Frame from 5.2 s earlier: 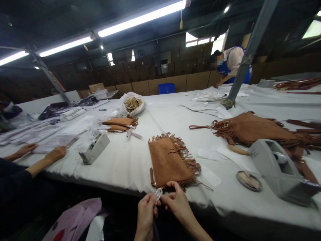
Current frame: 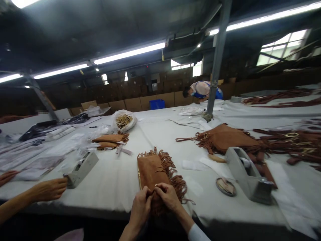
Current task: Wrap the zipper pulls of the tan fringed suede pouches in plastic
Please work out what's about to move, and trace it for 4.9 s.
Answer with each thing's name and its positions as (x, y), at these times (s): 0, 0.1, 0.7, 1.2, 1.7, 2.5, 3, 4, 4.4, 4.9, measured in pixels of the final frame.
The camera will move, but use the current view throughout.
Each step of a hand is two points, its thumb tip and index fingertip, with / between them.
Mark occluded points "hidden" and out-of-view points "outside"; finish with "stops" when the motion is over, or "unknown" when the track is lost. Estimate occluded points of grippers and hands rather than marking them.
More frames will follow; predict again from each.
small clear plastic sleeve: (194, 187) (194, 187) (194, 187) (190, 182) (165, 177) (160, 176) (160, 179) stops
left hand: (150, 195)/(151, 197) (152, 196)/(153, 197) (158, 188)/(158, 193) (154, 190)/(156, 195) (153, 189)/(156, 192) (153, 189)/(156, 193) (153, 190)/(156, 190) (152, 191)/(155, 188) stops
right hand: (155, 186)/(154, 189) (156, 187)/(155, 188) (196, 184)/(194, 180) (186, 178)/(189, 182) (163, 174)/(165, 182) (159, 174)/(160, 179) (158, 177)/(158, 179) unknown

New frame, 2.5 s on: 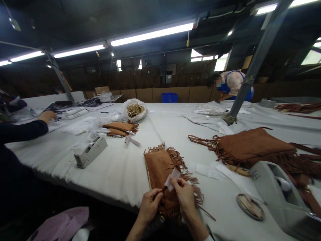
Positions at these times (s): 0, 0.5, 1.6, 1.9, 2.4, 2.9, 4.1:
small clear plastic sleeve: (172, 179) (172, 182) (171, 182) (170, 181) (170, 182) (163, 186) (143, 227)
left hand: (163, 192)/(165, 196) (163, 193)/(166, 192) (161, 194)/(165, 190) (161, 194)/(165, 190) (161, 192)/(165, 189) (160, 194)/(157, 186) (148, 218)/(150, 225)

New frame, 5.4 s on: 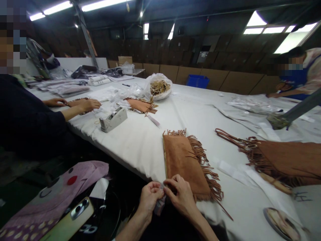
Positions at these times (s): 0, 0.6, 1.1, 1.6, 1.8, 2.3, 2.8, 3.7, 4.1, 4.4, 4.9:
small clear plastic sleeve: (160, 199) (159, 199) (160, 192) (158, 194) (158, 191) (159, 188) (160, 188) (156, 192) (159, 196) stops
left hand: (166, 188)/(161, 187) (163, 187)/(155, 181) (163, 188)/(164, 199) (165, 187)/(163, 194) (166, 186)/(161, 195) (166, 191)/(164, 192) (163, 188)/(161, 187) (158, 177)/(162, 187) (169, 194)/(165, 194) (168, 193)/(166, 196) (167, 191)/(165, 192)
right hand: (166, 186)/(164, 183) (169, 190)/(167, 196) (161, 190)/(160, 203) (169, 186)/(168, 187) (166, 184)/(158, 173) (165, 184)/(163, 185) (168, 186)/(164, 194) (167, 192)/(164, 192) (168, 191)/(165, 192) (172, 185)/(173, 194) (166, 189)/(168, 199)

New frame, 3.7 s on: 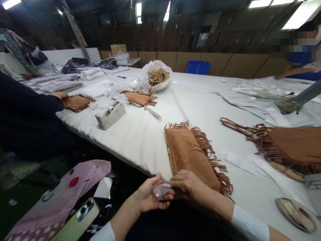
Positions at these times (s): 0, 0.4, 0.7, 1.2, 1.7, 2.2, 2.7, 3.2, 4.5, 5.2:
small clear plastic sleeve: (162, 191) (165, 196) (168, 199) (166, 198) (164, 196) (166, 195) (163, 194) (162, 196) (162, 193) (165, 196)
left hand: (163, 175)/(168, 185) (176, 194)/(171, 193) (175, 192)/(172, 194) (174, 190)/(172, 190) (172, 184)/(170, 187) (171, 178)/(170, 187) (172, 181)/(166, 189) (169, 180)/(172, 194) (169, 184)/(169, 189) (170, 181)/(171, 185)
right hand: (174, 190)/(171, 190) (175, 190)/(171, 191) (179, 184)/(180, 192) (173, 187)/(175, 197) (171, 183)/(169, 182) (171, 180)/(169, 186) (171, 186)/(170, 189) (172, 189)/(170, 187) (175, 186)/(170, 183) (175, 185)/(170, 184)

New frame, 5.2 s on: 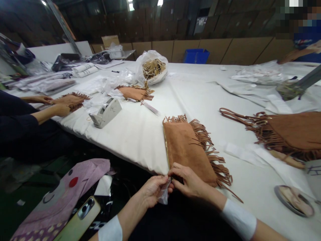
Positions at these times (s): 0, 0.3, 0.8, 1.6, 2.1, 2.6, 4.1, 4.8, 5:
tan fringed suede pouch: (187, 151) (188, 152) (191, 154) (194, 159) (195, 159) (198, 158) (194, 157) stops
small clear plastic sleeve: (164, 191) (166, 192) (169, 194) (173, 206) (170, 208) (170, 195) (166, 193) (166, 188) (165, 189)
left hand: (169, 175)/(170, 180) (169, 175)/(172, 180) (172, 176)/(173, 180) (178, 197)/(175, 197) (175, 194)/(169, 193) (181, 190)/(172, 189) (176, 188)/(169, 187) (173, 188)/(170, 195) (171, 189)/(171, 185)
right hand: (174, 180)/(169, 180) (173, 178)/(168, 176) (183, 177)/(180, 180) (178, 210)/(178, 227) (177, 195)/(169, 198) (178, 183)/(176, 196) (173, 185)/(169, 188) (172, 185)/(170, 195) (171, 185)/(171, 196)

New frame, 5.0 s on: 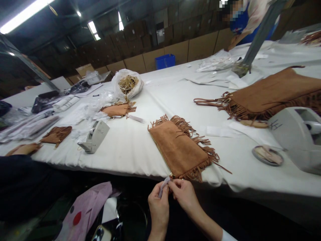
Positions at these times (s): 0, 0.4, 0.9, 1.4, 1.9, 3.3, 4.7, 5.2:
small clear plastic sleeve: (164, 187) (169, 193) (170, 197) (169, 196) (169, 189) (166, 192) hidden hidden
left hand: (168, 184)/(168, 181) (168, 192)/(174, 185) (149, 195)/(149, 186) (171, 191)/(170, 199) (166, 193)/(169, 200) (168, 188)/(170, 196) unknown
right hand: (168, 181)/(171, 192) (171, 180)/(170, 190) (169, 181)/(173, 193) (171, 183)/(174, 195) (169, 186)/(169, 196) (165, 183)/(169, 196) outside outside

